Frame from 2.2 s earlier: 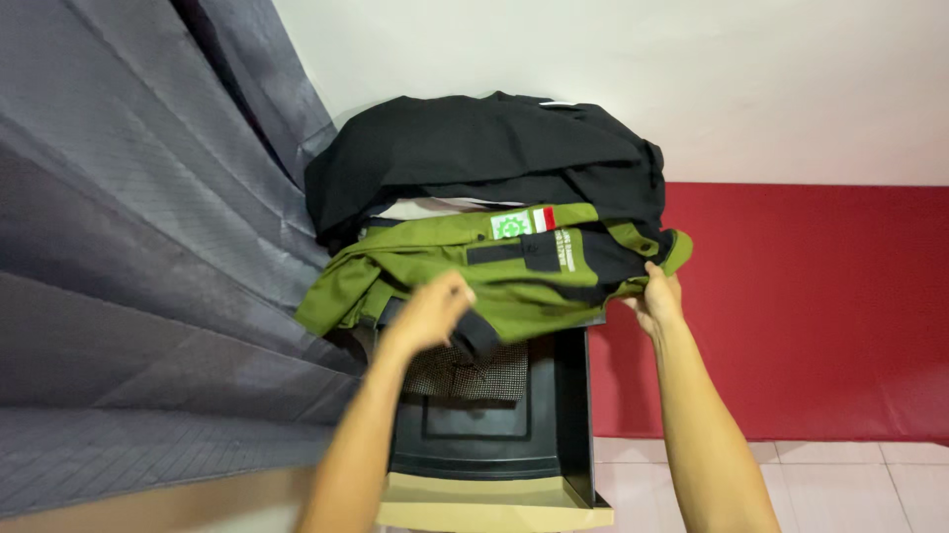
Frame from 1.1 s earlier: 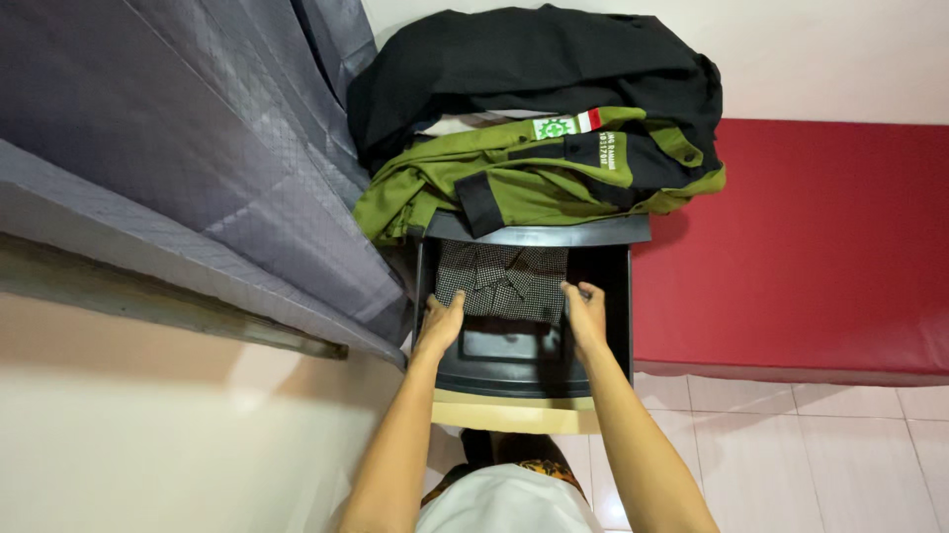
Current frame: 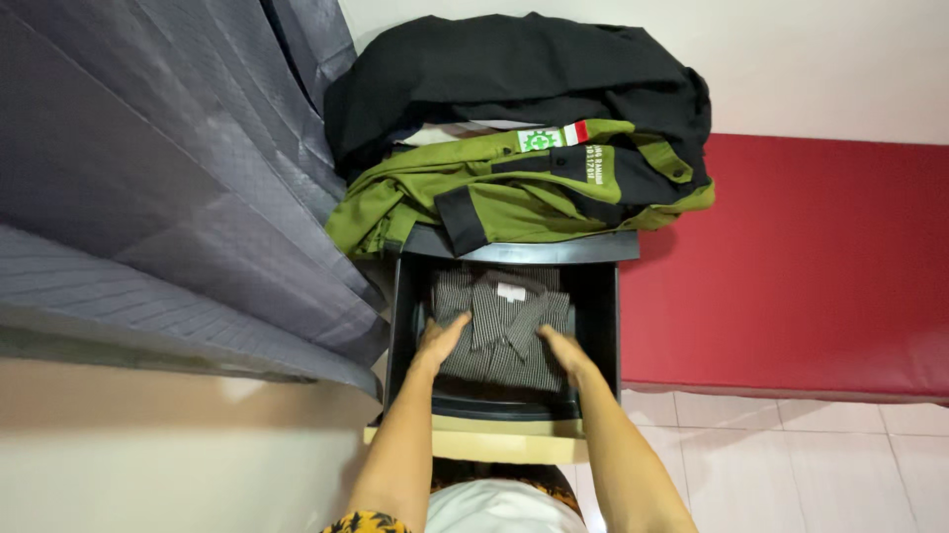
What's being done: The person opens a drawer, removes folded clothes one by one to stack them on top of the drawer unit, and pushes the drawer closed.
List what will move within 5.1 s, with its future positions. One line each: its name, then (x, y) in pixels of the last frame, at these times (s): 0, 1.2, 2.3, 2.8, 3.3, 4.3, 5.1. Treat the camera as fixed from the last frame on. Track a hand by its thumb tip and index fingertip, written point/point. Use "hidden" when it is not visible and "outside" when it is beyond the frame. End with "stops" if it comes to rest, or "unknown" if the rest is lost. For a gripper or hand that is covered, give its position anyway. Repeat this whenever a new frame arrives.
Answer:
black and white fine-checked shirt: (501, 333) (498, 353) (734, 78) (546, 144) (523, 152) stops
grey and white shirt: hidden hidden (500, 370) (500, 370) (500, 370) (505, 365) (522, 321)
left hand: (467, 313)/(427, 315) (518, 276)/(509, 264) (410, 134)/(424, 83) (407, 215)/(400, 162) (475, 288)/(476, 294) (485, 329)/(479, 332) (540, 278)/(530, 291)
right hand: (539, 329)/(548, 336) (500, 318)/(524, 264) outside (694, 204)/(701, 202) (577, 264)/(580, 274) (551, 336)/(552, 332) (514, 309)/(536, 265)

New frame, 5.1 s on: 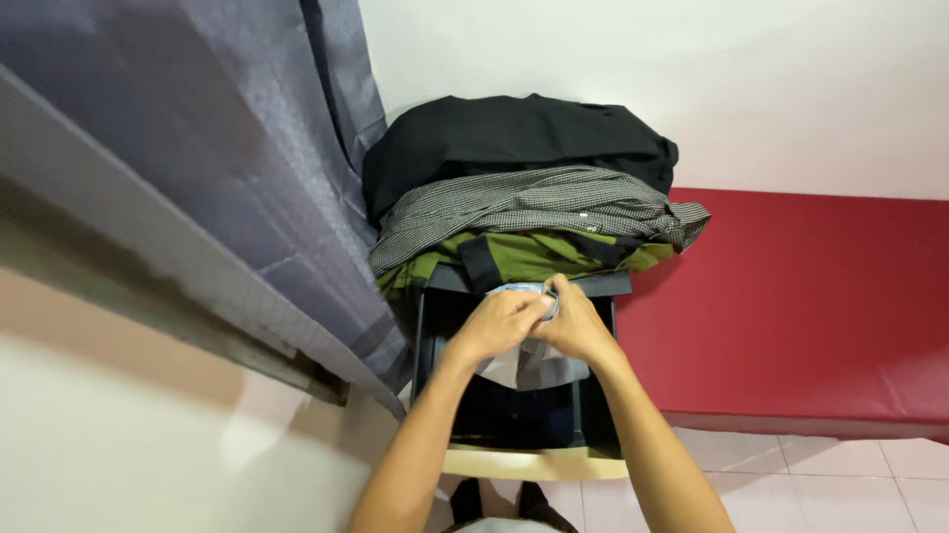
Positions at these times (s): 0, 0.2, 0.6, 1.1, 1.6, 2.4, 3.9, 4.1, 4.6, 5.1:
grey and white shirt: (531, 343) (524, 328) (555, 316) (573, 268) (586, 232) (518, 216) (555, 200) (554, 172) (539, 198) (539, 198)
navy plaid shirt: (512, 417) (512, 417) (512, 417) (512, 417) (512, 417) (512, 417) (512, 417) (512, 417) (512, 417) (515, 395)
left hand: (548, 300)/(539, 314) (507, 311)/(513, 283) (503, 343)/(486, 322) (430, 295)/(437, 280) (506, 193)/(507, 182) (451, 132)/(433, 121) (394, 177)/(411, 143) (392, 171)/(404, 135) (467, 307)/(468, 300) (491, 360)/(472, 361)
right hand: (524, 330)/(544, 292) (545, 313)/(557, 290) (615, 296)/(607, 269) (736, 251)/(738, 232) (724, 242)/(726, 228) (705, 243)/(706, 230) (724, 224)/(731, 222) (739, 207)/(752, 208) (623, 302)/(631, 301) (536, 356)/(555, 356)

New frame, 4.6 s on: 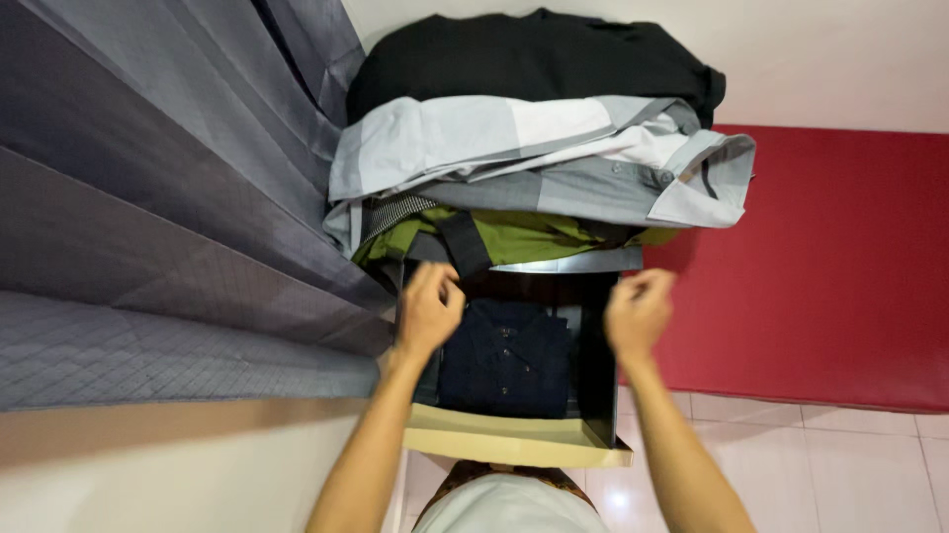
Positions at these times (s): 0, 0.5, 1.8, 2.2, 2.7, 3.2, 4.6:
navy plaid shirt: (504, 360) (507, 368) (578, 338) (568, 358) (565, 301) (635, 246) (557, 138)
left hand: (450, 285)/(451, 276) (483, 331)/(464, 329) (563, 275)/(597, 250) (574, 265)/(601, 212) (514, 325)/(499, 245) (469, 276)/(466, 249) (390, 224)/(374, 151)
right hand: (628, 282)/(638, 280) (531, 327)/(552, 327) (587, 273)/(594, 247) (577, 296)/(580, 243) (601, 275)/(588, 246) outside (749, 191)/(769, 183)

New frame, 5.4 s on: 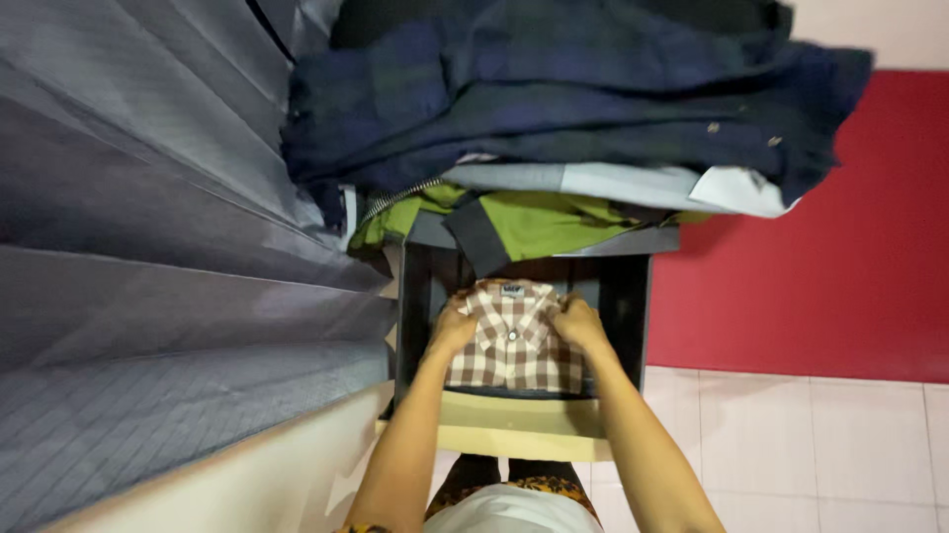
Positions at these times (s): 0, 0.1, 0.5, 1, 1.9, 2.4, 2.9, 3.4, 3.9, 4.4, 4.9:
brown and white checked shirt: (513, 338) (510, 337) (511, 339) (528, 334) (569, 366) (757, 269) outside (578, 75) (555, 84) stops
left hand: (478, 311)/(470, 296) (476, 307)/(464, 295) (480, 306)/(479, 299) (497, 311)/(496, 295) (655, 357)/(655, 280) (588, 411)/(604, 369) (401, 55)/outside (456, 210)/(434, 110) (506, 283)/(506, 242) (495, 221)/(500, 207) (486, 336)/(492, 295)
right hand: (545, 307)/(565, 300) (537, 306)/(561, 300) (535, 310)/(546, 310) (562, 302)/(564, 311) (631, 328)/(643, 310) unknown

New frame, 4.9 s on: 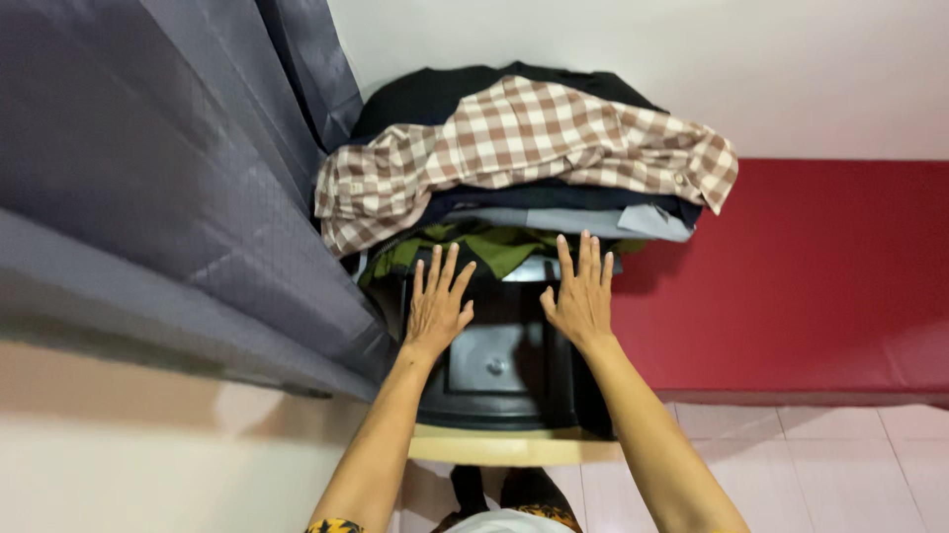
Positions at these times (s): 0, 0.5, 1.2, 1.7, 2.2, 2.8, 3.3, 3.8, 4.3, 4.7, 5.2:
brown and white checked shirt: (522, 141) (522, 141) (522, 141) (522, 141) (522, 141) (522, 141) (522, 141) (522, 141) (509, 157) (549, 126) (735, 145)
black drawer with beige front: (501, 373) (501, 373) (501, 373) (501, 373) (496, 354) (505, 313) (504, 290) (528, 285) stops
left hand: (471, 305)/(472, 263) (444, 388)/(432, 349) (442, 469)/(407, 427) (426, 450)/(359, 417) (422, 386)/(369, 365) (435, 315)/(370, 295) (435, 296)/(390, 280) (467, 201)/(450, 199) (490, 145)/(473, 132) (556, 43)/(537, 43) (883, 10)/(845, 21)
right hand: (549, 291)/(564, 237) (554, 380)/(572, 334) (552, 463)/(591, 424) (565, 448)/(624, 425) (568, 392)/(623, 368) (572, 319)/(631, 296) (579, 291)/(628, 269) (684, 231)/(732, 204) (720, 173)/(716, 175) (776, 103)/(760, 90) outside

